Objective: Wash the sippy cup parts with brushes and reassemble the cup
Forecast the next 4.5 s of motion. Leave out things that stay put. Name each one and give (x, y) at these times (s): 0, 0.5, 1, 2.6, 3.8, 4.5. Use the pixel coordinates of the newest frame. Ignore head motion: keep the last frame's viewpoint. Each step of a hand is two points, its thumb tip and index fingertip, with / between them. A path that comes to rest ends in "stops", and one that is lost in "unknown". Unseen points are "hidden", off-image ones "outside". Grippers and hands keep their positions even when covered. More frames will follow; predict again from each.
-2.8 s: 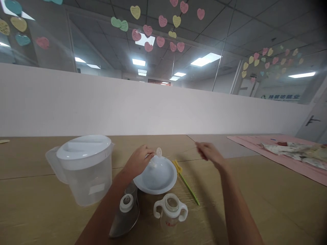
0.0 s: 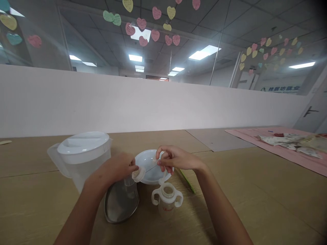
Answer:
clear weighted straw with disc: (159, 163) (165, 170) (168, 187) hidden hidden hidden
white screw collar with spout: (138, 174) (137, 169) (147, 159) (174, 148) (165, 183) (163, 185)
left hand: (139, 168)/(131, 176) (138, 163)/(135, 169) (145, 153)/(145, 158) (168, 195)/(172, 198) (163, 206)/(169, 185) (158, 205)/(163, 190)
right hand: (158, 164)/(158, 160) (161, 168)/(157, 160) (162, 183)/(156, 163) (169, 138)/(174, 149) (165, 183)/(163, 179) (161, 180)/(162, 182)

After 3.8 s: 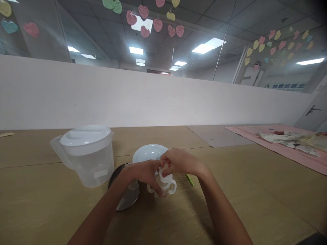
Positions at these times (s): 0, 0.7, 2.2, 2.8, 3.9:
clear dome cap: hidden hidden hidden (128, 175) (165, 174)
left hand: (163, 196)/(169, 177) (158, 195)/(162, 182) (160, 200)/(162, 184) (130, 176)/(133, 170) (162, 177)/(167, 171)
right hand: (165, 176)/(164, 172) (162, 173)/(162, 175) (162, 173)/(160, 166) (161, 176)/(159, 168) (161, 179)/(165, 163)

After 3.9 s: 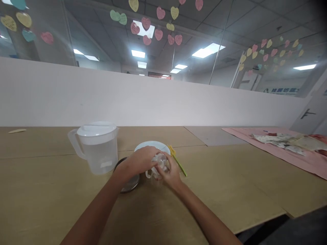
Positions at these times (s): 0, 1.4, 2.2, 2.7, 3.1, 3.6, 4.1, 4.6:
clear sippy cup with white handles: (157, 173) (160, 179) (157, 179) (155, 178) (155, 179) (156, 181) (157, 180) (158, 177)
clear dome cap: (161, 160) (162, 161) (152, 144) (150, 160) hidden hidden hidden hidden
left hand: (158, 160)/(163, 158) (164, 167)/(161, 160) (157, 150)/(151, 143) (150, 165)/(155, 155) (160, 169)/(167, 160) (161, 163)/(157, 163) (159, 162)/(161, 162) (160, 161)/(158, 162)
right hand: (158, 164)/(161, 153) (158, 169)/(162, 154) (153, 175)/(157, 161) (154, 174)/(157, 162) unknown

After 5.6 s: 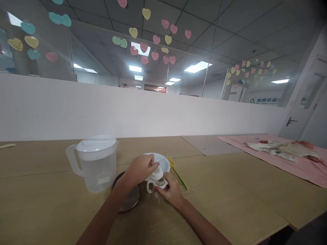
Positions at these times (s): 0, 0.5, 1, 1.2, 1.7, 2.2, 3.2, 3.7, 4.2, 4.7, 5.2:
clear weighted straw with disc: hidden hidden (161, 148) (162, 143) (156, 166) hidden hidden hidden hidden hidden hidden
white screw collar with spout: (157, 173) (159, 163) (154, 146) (148, 144) (149, 156) (153, 156) (151, 156) (159, 149) (159, 167) (157, 169) (159, 173)
left hand: (157, 162)/(151, 167) (159, 156)/(157, 158) (149, 143)/(148, 144) (145, 141)/(143, 142) (148, 148)/(149, 147) (153, 150)/(152, 151) (150, 143)/(147, 145) (156, 150)/(155, 151) (137, 148)/(137, 150) (68, 152)/(77, 150) (94, 141)/(87, 143)
right hand: (155, 187)/(158, 178) (158, 178)/(160, 168) (160, 149)/(159, 149) (164, 149)/(164, 151) (159, 165)/(158, 163) (155, 163)/(150, 150) (145, 156)/(147, 138) (155, 152)/(157, 144) (161, 174)/(159, 167) (160, 175)/(156, 168) (173, 163)/(173, 165)

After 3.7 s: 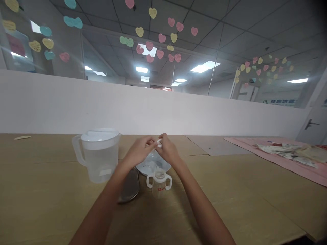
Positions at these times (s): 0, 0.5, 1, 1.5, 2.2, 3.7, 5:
white screw collar with spout: (159, 143) (160, 163) (158, 165) (159, 168) stops
translucent pitcher with white lid: (101, 155) (101, 155) (100, 159) (104, 156) (124, 142) (128, 145) (136, 155)
left hand: (155, 143)/(155, 145) (137, 142)/(137, 144) (72, 142)/(80, 141) (96, 133)/(89, 134) (136, 134)/(129, 134) (142, 138)/(140, 140) (152, 137)/(147, 133)
right hand: (155, 146)/(158, 139) (162, 170)/(160, 163) (161, 171)/(157, 165) (174, 160)/(174, 162) (173, 169)/(173, 171) stops

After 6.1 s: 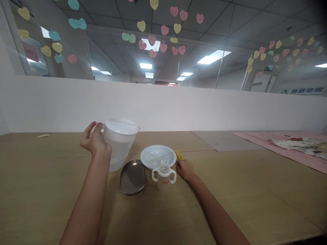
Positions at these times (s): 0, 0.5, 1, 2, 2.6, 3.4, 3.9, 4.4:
clear weighted straw with disc: hidden hidden hidden (160, 145) (164, 158) (157, 141) (155, 132) (159, 135)
translucent pitcher with white lid: (119, 143) (111, 149) stops
yellow sponge brush with green handle: (180, 157) (180, 157) (180, 157) (181, 155) (181, 151) (171, 146) (166, 150) (168, 151)
left hand: (103, 124)/(95, 122) (93, 132)/(86, 136) (101, 134)/(93, 136) (160, 147)/(160, 150) (164, 161)/(168, 159) (160, 142)/(161, 141) (156, 133)/(158, 132) (160, 136)/(163, 134)
right hand: (178, 165)/(178, 167) (178, 165)/(178, 166) (178, 164)/(178, 165) (185, 165)/(181, 160) (187, 160)/(184, 155) (179, 157)/(175, 151) (176, 159)/(171, 152) (178, 160)/(173, 154)

